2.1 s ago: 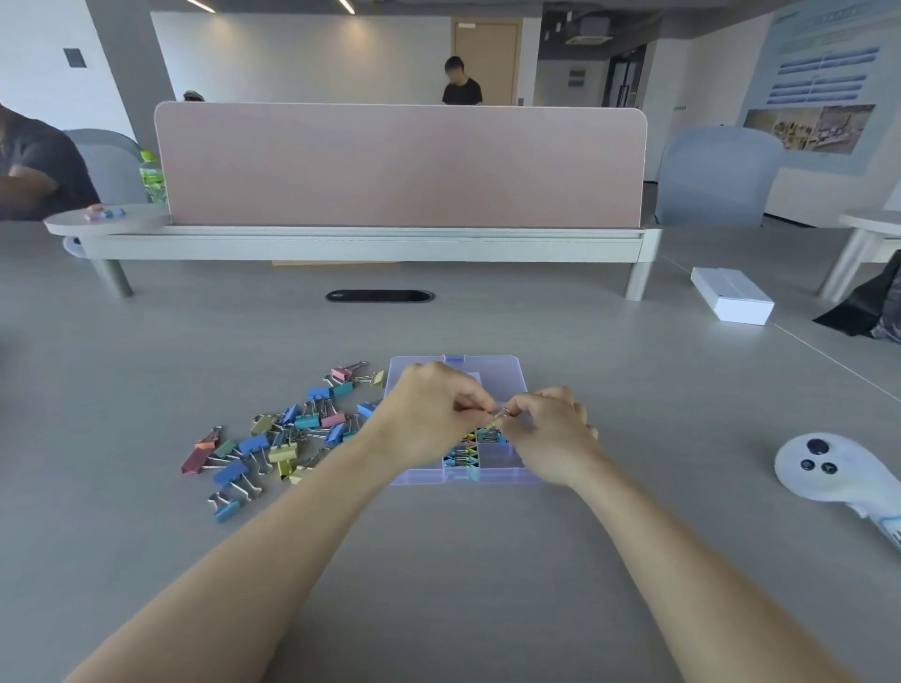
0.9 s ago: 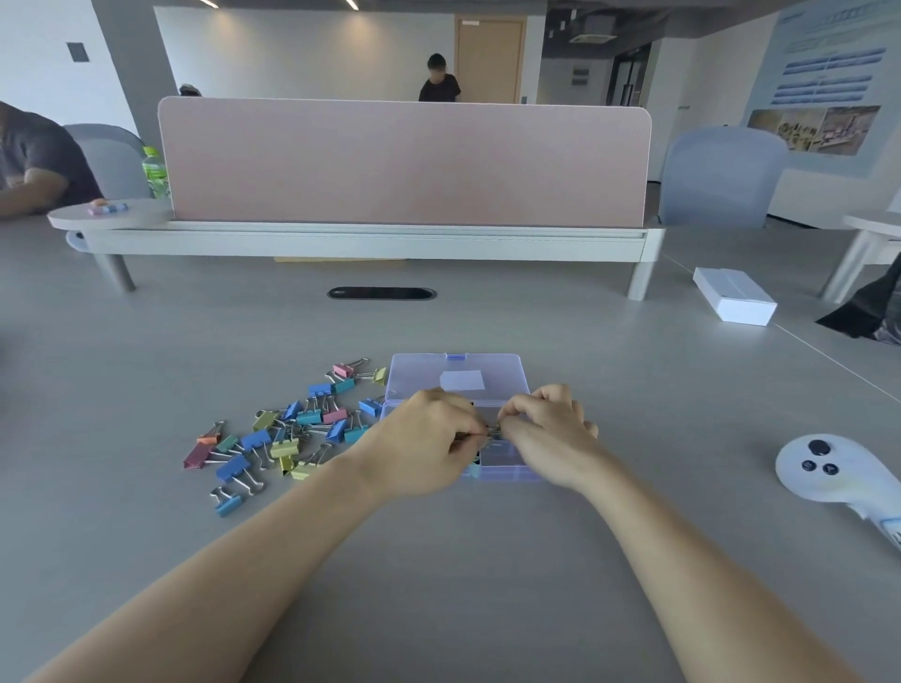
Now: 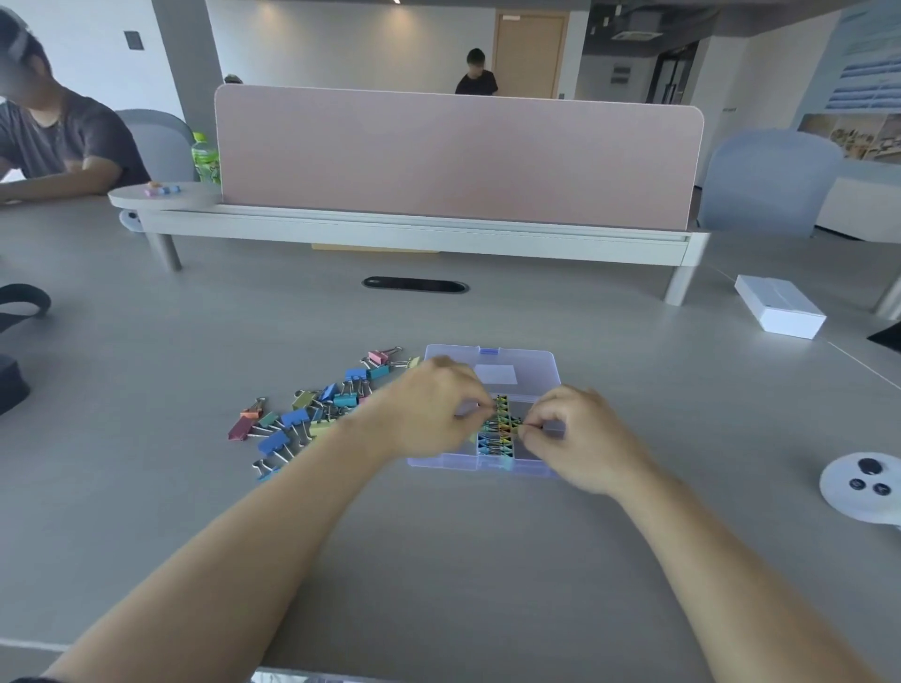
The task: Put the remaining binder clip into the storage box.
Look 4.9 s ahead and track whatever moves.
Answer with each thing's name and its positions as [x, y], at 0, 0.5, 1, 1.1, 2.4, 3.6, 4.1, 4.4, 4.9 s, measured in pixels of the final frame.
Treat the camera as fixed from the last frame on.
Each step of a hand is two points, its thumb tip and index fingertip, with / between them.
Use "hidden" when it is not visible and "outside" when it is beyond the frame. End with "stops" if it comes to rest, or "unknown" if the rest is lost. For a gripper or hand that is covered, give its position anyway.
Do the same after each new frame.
small teal binder clip: [269, 420] [269, 420] hidden hidden [526, 415] [531, 429] [535, 427] [540, 433] [541, 435]
left hand: [486, 407]/[486, 418] [290, 390]/[305, 388] [280, 416]/[298, 400] [274, 411]/[295, 396] [506, 407]/[531, 380] [510, 414]/[532, 376] [503, 417]/[527, 378] [505, 420]/[528, 386] [495, 429]/[519, 435]
right hand: [518, 429]/[526, 447] [517, 426]/[526, 443] [516, 425]/[526, 445] [516, 425]/[526, 443] [518, 426]/[536, 448] [545, 420]/[531, 428] [549, 414]/[533, 418] [550, 416]/[533, 423] [563, 418]/[533, 422]

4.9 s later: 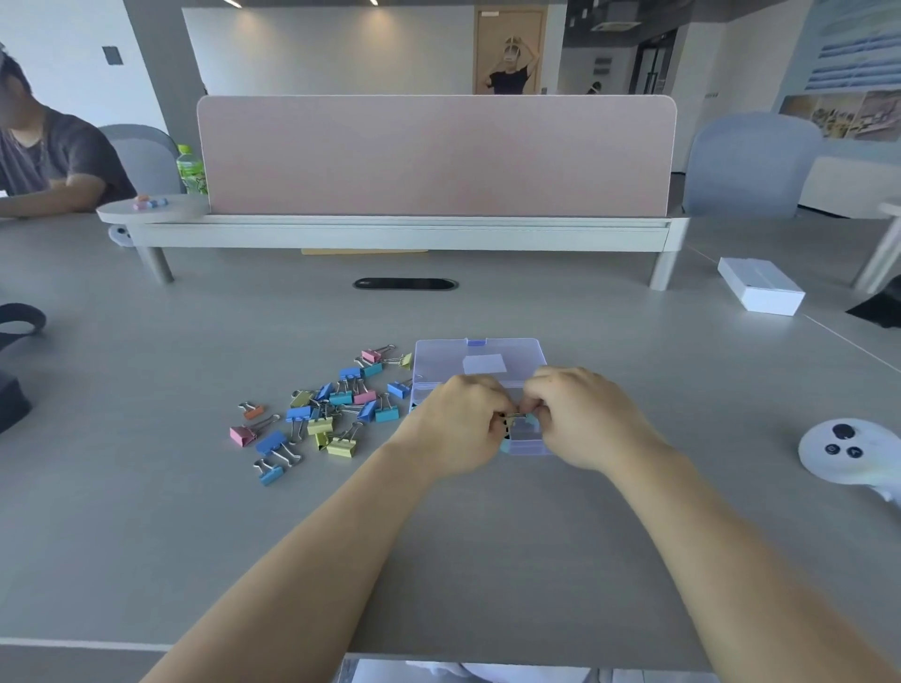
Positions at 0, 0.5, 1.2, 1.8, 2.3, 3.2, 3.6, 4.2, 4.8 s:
translucent purple storage box: [481, 396] [481, 396] [481, 396] [481, 396] [481, 396] [481, 396] [481, 396] [461, 388] [462, 386]
left hand: [486, 417]/[510, 422] [478, 411]/[509, 414] [483, 413]/[516, 416] [492, 420]/[508, 405] [489, 414]/[511, 422] [478, 421]/[501, 428] [484, 421]/[512, 423] [323, 438]/[338, 422] [316, 407]/[328, 381]
right hand: [551, 403]/[522, 409] [559, 399]/[526, 412] [556, 399]/[529, 418] [546, 400]/[523, 417] [552, 406]/[520, 424] [552, 415]/[514, 423] [550, 415]/[517, 422] [514, 419]/[492, 409] [515, 416]/[492, 408]

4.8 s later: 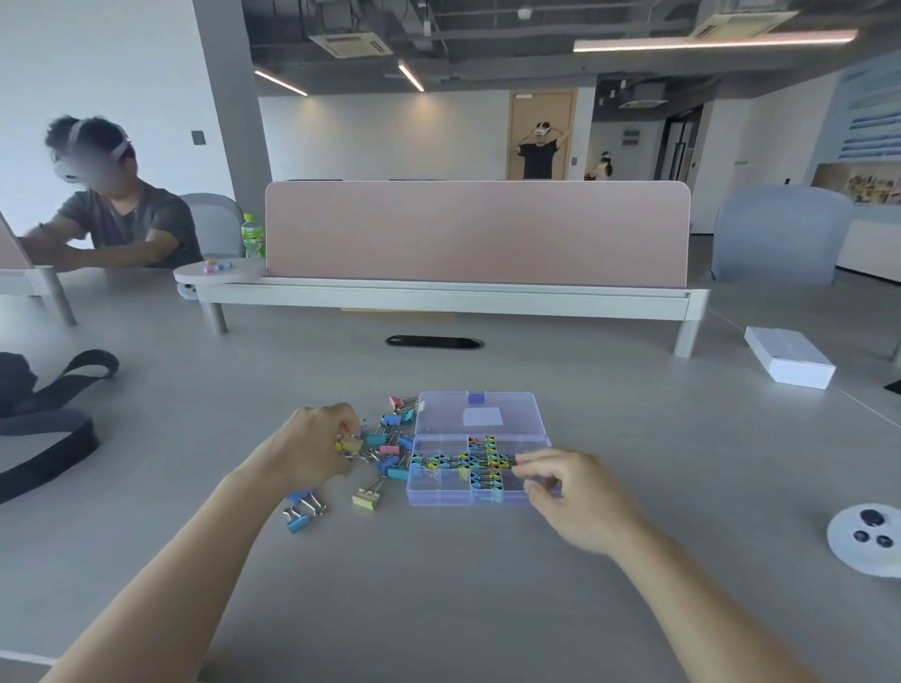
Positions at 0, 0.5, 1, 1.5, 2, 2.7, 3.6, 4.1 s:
left hand: [343, 459]/[356, 435] [348, 434]/[370, 408] [491, 421]/[499, 418] [540, 443]/[544, 450] [515, 438]/[522, 441] [520, 432]/[526, 415] [523, 438]/[529, 432] [528, 434]/[527, 432]
right hand: [531, 480]/[509, 470] [530, 478]/[509, 476] [546, 436]/[537, 437] [554, 450]/[550, 455] [561, 450]/[550, 456] [579, 464]/[546, 473] [582, 470]/[552, 470] [580, 473]/[553, 475]

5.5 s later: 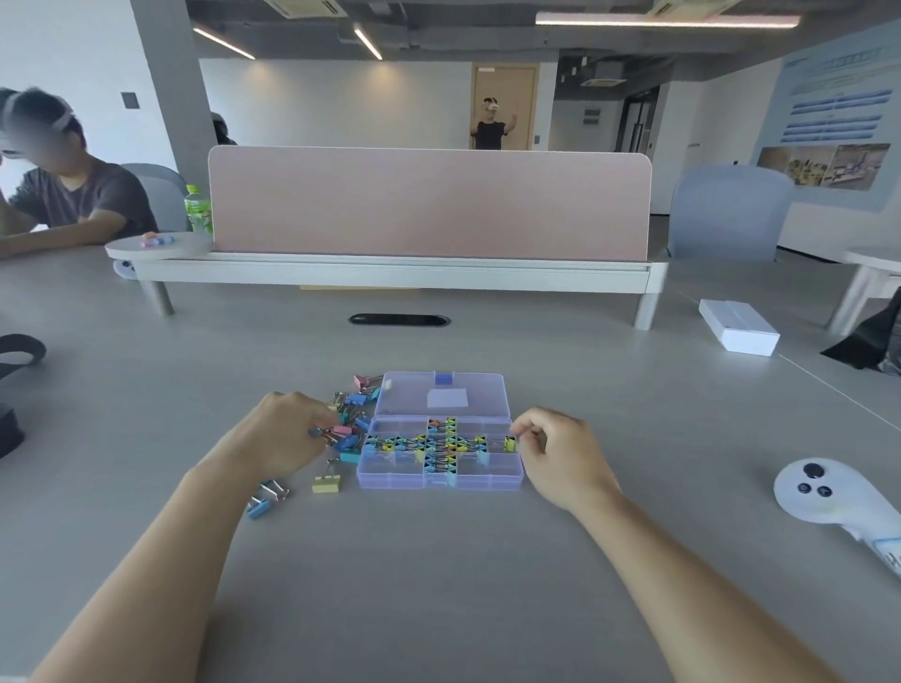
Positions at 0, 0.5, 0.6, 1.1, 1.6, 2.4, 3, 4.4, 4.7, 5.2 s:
small blue binder clip: hidden hidden hidden [363, 396] [474, 373] [501, 432] [502, 432] hidden hidden hidden
left hand: [321, 437]/[343, 425] [319, 439]/[344, 434] [318, 435]/[337, 427] [339, 403]/[355, 402] [467, 373]/[474, 365] [483, 424]/[499, 432] [474, 428]/[499, 425] [484, 442]/[483, 461] [480, 429]/[469, 445] [480, 436]/[467, 451]
right hand: [533, 436]/[512, 436] [534, 436]/[509, 440] [532, 436]/[507, 444] [523, 434]/[500, 438] [500, 438]/[486, 435] [525, 425]/[504, 423] [520, 436]/[504, 440] [519, 447]/[500, 452] [517, 444]/[494, 442] [510, 445]/[493, 456]

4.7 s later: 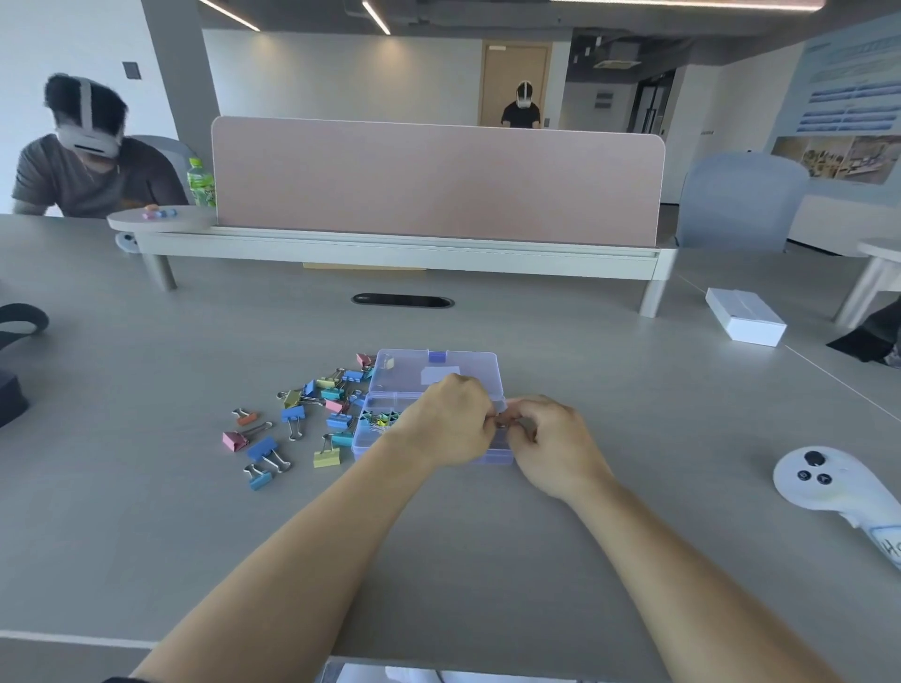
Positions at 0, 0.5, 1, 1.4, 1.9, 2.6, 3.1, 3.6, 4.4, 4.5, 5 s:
small orange binder clip: [246, 418] [246, 418] hidden hidden hidden [500, 401] [495, 410] [501, 418] stops
left hand: [482, 409]/[470, 424] [481, 416]/[468, 430] [303, 371]/[319, 382] [252, 405]/[268, 414] [301, 387]/[329, 370] [491, 406]/[508, 395] [488, 404]/[501, 383] [488, 405]/[510, 402] [499, 421]/[487, 414] [495, 417]/[484, 415] [487, 415]/[488, 414]

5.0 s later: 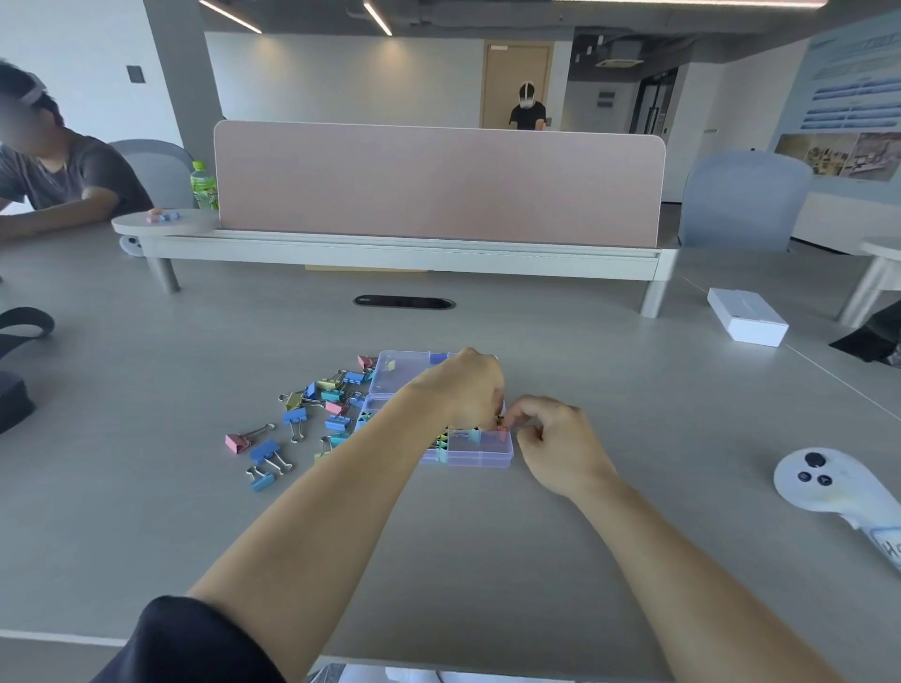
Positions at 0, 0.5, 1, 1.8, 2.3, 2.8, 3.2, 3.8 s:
small light blue binder clip: [262, 482] [262, 482] [262, 482] [263, 467] [375, 442] [481, 419] [484, 426] [496, 423]
left hand: [488, 416]/[489, 416] [491, 411]/[490, 415] [492, 413]/[492, 420] [272, 468]/[276, 474] [271, 443]/[297, 447] [464, 403]/[481, 399] [468, 414]/[486, 416] [461, 420]/[497, 423]

